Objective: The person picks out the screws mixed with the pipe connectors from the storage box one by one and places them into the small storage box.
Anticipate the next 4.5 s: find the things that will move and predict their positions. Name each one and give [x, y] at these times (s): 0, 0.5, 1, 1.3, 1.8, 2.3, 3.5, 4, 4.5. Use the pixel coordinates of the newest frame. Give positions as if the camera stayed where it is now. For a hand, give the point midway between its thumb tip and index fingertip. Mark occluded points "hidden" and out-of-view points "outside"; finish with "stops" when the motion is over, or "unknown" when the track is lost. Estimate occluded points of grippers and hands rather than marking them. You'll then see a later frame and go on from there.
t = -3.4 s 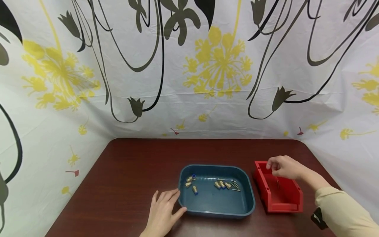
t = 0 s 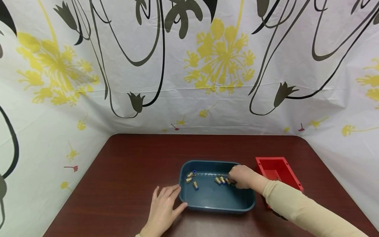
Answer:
thin metal screw: hidden hidden hidden hidden hidden hidden [225, 188] [225, 180] [230, 167]
right hand: [239, 184] [236, 186] [233, 185] [231, 186] [234, 188] [232, 189] [230, 189] [228, 179] [236, 168]

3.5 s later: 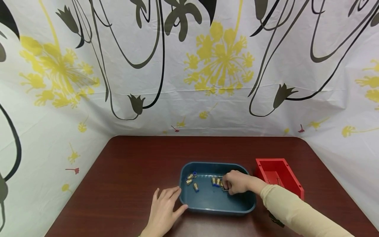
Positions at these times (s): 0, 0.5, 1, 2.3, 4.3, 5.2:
thin metal screw: [226, 190] [225, 181] [230, 168] [269, 167] hidden [272, 176]
right hand: [230, 191] [229, 181] [235, 169] [275, 169] [232, 176] [232, 187]

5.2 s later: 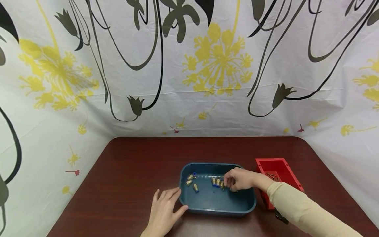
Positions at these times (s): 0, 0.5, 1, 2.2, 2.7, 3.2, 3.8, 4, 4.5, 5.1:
thin metal screw: [233, 192] hidden hidden hidden [229, 189] [229, 186] [235, 176] [241, 172] [261, 166] [270, 177]
right hand: [231, 187] [232, 190] [233, 192] [233, 189] [232, 190] [230, 187] [237, 178] [244, 172] [264, 168] [272, 177]

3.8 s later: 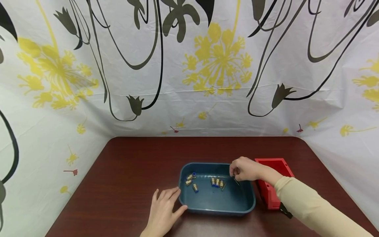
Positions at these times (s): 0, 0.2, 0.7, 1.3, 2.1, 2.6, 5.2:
thin metal screw: [235, 176] [241, 171] [260, 166] [270, 176] [270, 176] [273, 181] hidden
right hand: [237, 177] [243, 172] [263, 167] [271, 176] [271, 174] [262, 164] [229, 185]

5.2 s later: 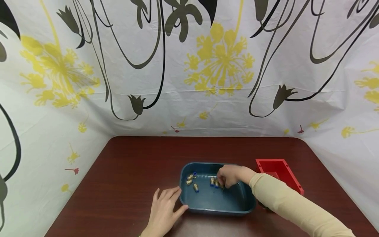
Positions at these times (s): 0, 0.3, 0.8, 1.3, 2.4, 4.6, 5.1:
thin metal screw: hidden hidden [224, 188] [224, 188] [221, 178] [276, 180] hidden
right hand: [229, 185] [230, 187] [230, 186] [229, 188] [226, 179] [257, 164] [235, 170]

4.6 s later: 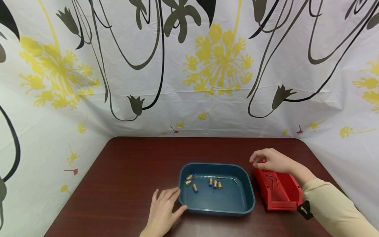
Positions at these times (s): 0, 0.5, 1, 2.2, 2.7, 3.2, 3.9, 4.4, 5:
right hand: [256, 165] [234, 170] [224, 177] [223, 179] [224, 180] [223, 180] [223, 183] [222, 180] [223, 171]

